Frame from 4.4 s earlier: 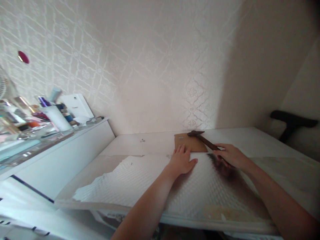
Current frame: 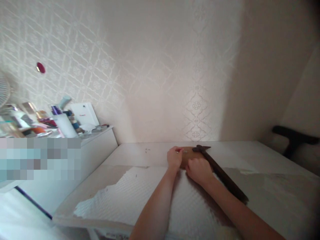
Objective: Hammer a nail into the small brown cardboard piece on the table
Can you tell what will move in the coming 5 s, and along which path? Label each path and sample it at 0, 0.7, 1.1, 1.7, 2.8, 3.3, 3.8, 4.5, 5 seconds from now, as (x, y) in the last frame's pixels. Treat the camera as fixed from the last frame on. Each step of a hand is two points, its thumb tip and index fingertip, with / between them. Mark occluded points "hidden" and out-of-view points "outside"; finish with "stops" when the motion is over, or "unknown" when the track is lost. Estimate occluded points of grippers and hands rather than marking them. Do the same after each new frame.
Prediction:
dark hammer with wooden handle: (218, 169) (218, 169) (218, 169) (218, 169) (217, 169) (217, 162) (215, 141) (204, 148) (203, 150)
small metal nail: (180, 151) (189, 146) (191, 146) (191, 148) (184, 150) stops
left hand: (182, 150)/(182, 150) (187, 148)/(187, 146) (188, 149)/(187, 147) (189, 151)/(189, 149) (195, 171)/(192, 168) (196, 172)/(192, 166) (195, 168)/(188, 158) stops
right hand: (189, 164)/(192, 168) (199, 153)/(200, 158) (199, 153)/(200, 157) (199, 153)/(199, 157) (218, 175)/(213, 159) (211, 160)/(209, 154) (211, 151)/(215, 139) (208, 157)/(204, 145) (208, 159)/(202, 148)

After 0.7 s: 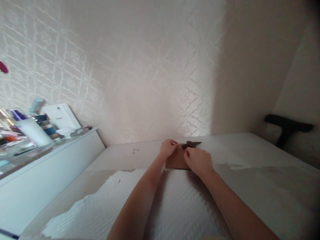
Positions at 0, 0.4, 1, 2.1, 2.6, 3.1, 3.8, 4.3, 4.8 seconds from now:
dark hammer with wooden handle: (192, 145) (192, 145) (192, 145) (207, 166) (205, 160) (201, 137) (191, 145) stops
small metal nail: (177, 144) (178, 144) (179, 146) (166, 150) stops
left hand: (177, 146)/(177, 144) (178, 147)/(178, 145) (179, 149)/(179, 147) (183, 171)/(181, 167) (184, 172)/(181, 166) (182, 168)/(177, 157) stops
right hand: (187, 152)/(189, 156) (187, 151)/(189, 156) (187, 151)/(188, 156) (208, 174)/(203, 156) (198, 158)/(197, 152) (199, 148)/(203, 135) (196, 155)/(192, 142) (197, 157)/(191, 145) (196, 156)/(191, 145)

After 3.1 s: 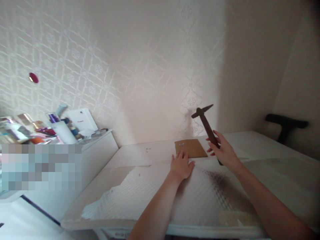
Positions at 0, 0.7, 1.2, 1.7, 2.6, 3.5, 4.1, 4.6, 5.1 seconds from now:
dark hammer with wooden handle: (210, 134) (201, 142) (200, 144) (199, 143) (202, 143) (202, 146) (198, 146) stops
right hand: (209, 143)/(211, 132) (206, 150)/(201, 139) (206, 152)/(200, 143) (206, 152)/(200, 142) (207, 152)/(201, 142) (206, 153)/(202, 145) (206, 154)/(199, 144) stops

